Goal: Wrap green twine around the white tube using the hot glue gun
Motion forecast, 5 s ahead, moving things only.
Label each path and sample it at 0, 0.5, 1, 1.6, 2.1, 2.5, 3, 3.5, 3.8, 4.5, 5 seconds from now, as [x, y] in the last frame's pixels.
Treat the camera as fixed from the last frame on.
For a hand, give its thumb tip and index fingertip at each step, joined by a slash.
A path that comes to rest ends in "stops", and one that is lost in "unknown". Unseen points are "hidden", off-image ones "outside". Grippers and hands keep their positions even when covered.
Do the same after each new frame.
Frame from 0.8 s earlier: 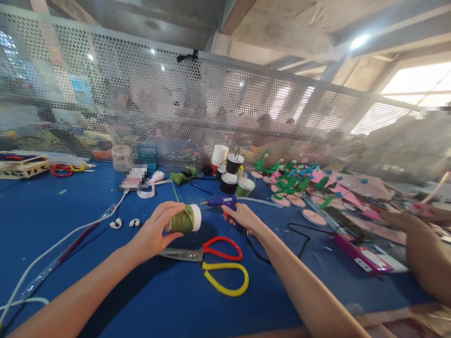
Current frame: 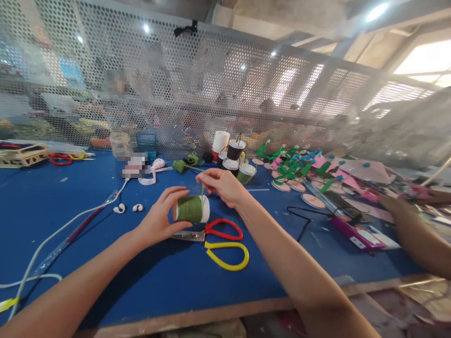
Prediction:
white tube wrapped in green twine: [192, 209] [195, 217] [195, 219] [197, 221] [198, 218] [198, 218] [199, 217] [192, 213] [194, 214] stops
left hand: [190, 220]/[191, 195] [195, 226]/[193, 204] [195, 224]/[193, 206] [196, 230]/[195, 207] [197, 232]/[197, 206] [197, 233]/[199, 206] [195, 229]/[202, 207] [197, 217]/[193, 201] [198, 223]/[195, 202] [200, 228]/[198, 204] [199, 229]/[199, 204]
right hand: [197, 176]/[197, 181] [214, 173]/[208, 181] [205, 190]/[205, 192] [203, 190]/[208, 195] [201, 191]/[208, 199] [200, 194]/[208, 201] [199, 194]/[208, 199] [196, 198]/[206, 202] stops

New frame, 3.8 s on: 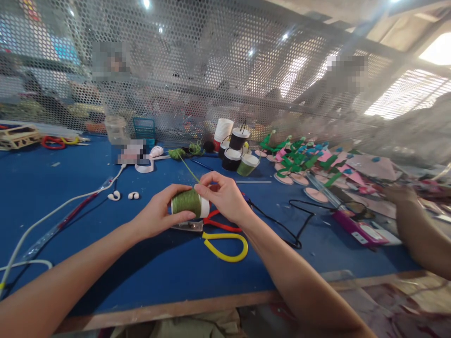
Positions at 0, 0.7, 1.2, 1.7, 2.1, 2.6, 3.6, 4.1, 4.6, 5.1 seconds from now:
white tube wrapped in green twine: [190, 204] [191, 206] [192, 206] [192, 205] [191, 207] [195, 213] [191, 206] [191, 204] [186, 197] [184, 194]
blue hot glue gun: [245, 199] [245, 199] [245, 199] [245, 199] [245, 199] [245, 199] [229, 185] [230, 173] [238, 185] [236, 192]
left hand: [195, 213]/[192, 191] [196, 218]/[195, 193] [195, 219]/[196, 194] [191, 215]/[201, 197] [190, 218]/[201, 202] [194, 223]/[204, 209] [189, 215]/[201, 205] [189, 213]/[201, 204] [185, 207]/[194, 189] [182, 204]/[190, 187]
right hand: [193, 186]/[203, 190] [192, 186]/[202, 191] [193, 186]/[202, 190] [193, 185]/[201, 189] [193, 184]/[200, 190] [191, 194]/[194, 195] [234, 187]/[237, 193] [230, 185]/[231, 182] [227, 197]/[232, 201] [227, 203]/[228, 206]

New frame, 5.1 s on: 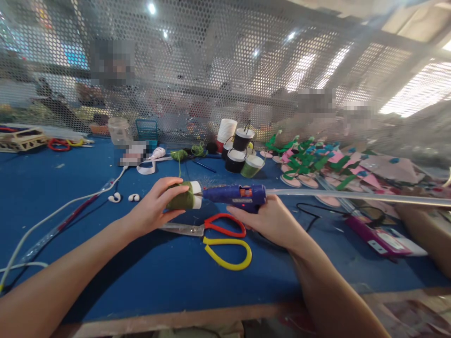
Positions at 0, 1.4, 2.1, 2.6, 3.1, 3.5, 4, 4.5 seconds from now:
left hand: [182, 207]/[189, 189] [184, 209]/[197, 199] [183, 210]/[196, 200] [182, 208]/[194, 196] [182, 208]/[192, 194] [181, 207]/[191, 192] [181, 207]/[191, 192] [183, 210]/[195, 198]
right hand: [228, 207]/[229, 210] [229, 201]/[239, 210] [230, 201]/[239, 211] [230, 202]/[236, 209] [231, 204]/[234, 210] [230, 206]/[231, 209] [231, 205]/[233, 211] [229, 201]/[244, 212]

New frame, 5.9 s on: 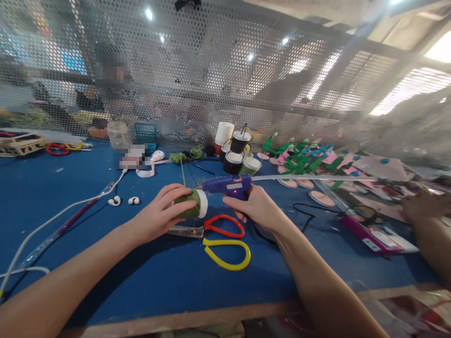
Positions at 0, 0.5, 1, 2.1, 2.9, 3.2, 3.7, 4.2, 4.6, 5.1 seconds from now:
left hand: [183, 212]/[195, 205] [183, 211]/[195, 202] [182, 209]/[190, 196] [183, 210]/[190, 190] [182, 215]/[195, 203] [187, 219]/[191, 191] [192, 226]/[192, 197] [193, 229]/[194, 199] [192, 225]/[194, 199] [190, 221]/[195, 202]
right hand: [221, 200]/[234, 208] [223, 199]/[239, 212] [224, 199]/[241, 211] [225, 184]/[234, 193] [180, 186]/[184, 196] [193, 175]/[199, 180] [201, 174]/[210, 177] [199, 178]/[207, 182] [198, 179]/[207, 186] [195, 181]/[207, 189]

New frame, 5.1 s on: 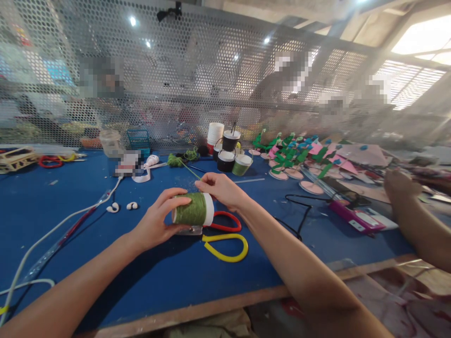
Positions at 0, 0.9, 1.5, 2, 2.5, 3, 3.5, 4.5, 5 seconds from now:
white tube wrapped in green twine: [193, 209] [196, 209] [190, 209] [191, 211] [191, 210] [190, 209] [188, 207] [191, 214] [193, 219]
left hand: [189, 221]/[191, 202] [190, 227]/[194, 200] [193, 220]/[189, 199] [194, 223]/[190, 202] [192, 221]/[190, 201] [185, 207]/[184, 208] [158, 183]/[160, 194] [192, 221]/[188, 190] [194, 229]/[192, 202]
right hand: [190, 182]/[202, 189] [192, 183]/[201, 188] [188, 189]/[198, 193] [188, 191]/[197, 194] [189, 188]/[199, 193] [185, 191]/[197, 195] [187, 188]/[197, 193] [186, 195]/[191, 197] [184, 201]/[187, 203]

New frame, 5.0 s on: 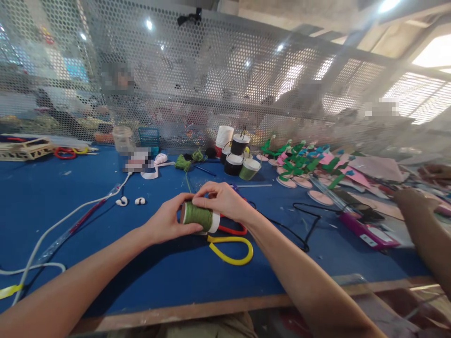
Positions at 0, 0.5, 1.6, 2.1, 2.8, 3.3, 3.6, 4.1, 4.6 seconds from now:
white tube wrapped in green twine: [200, 218] [202, 219] [196, 214] [196, 217] [200, 210] [194, 203] [190, 196] [186, 194] [186, 194]
blue hot glue gun: [249, 203] [249, 203] [249, 203] [249, 203] [229, 192] [237, 172] [233, 184] [234, 197] [233, 198]
left hand: [201, 227]/[200, 200] [199, 228]/[197, 203] [196, 222]/[192, 201] [197, 227]/[193, 205] [200, 225]/[197, 197] [196, 214]/[190, 192] [192, 207]/[186, 186] [190, 204]/[182, 186] [189, 204]/[182, 185]
right hand: [193, 199]/[195, 201] [185, 171]/[182, 172] [199, 130]/[199, 131] [173, 153]/[174, 154] [238, 200]/[237, 199] [232, 185]/[233, 186] [224, 198]/[224, 200] [225, 207]/[223, 208] [226, 207]/[227, 210]

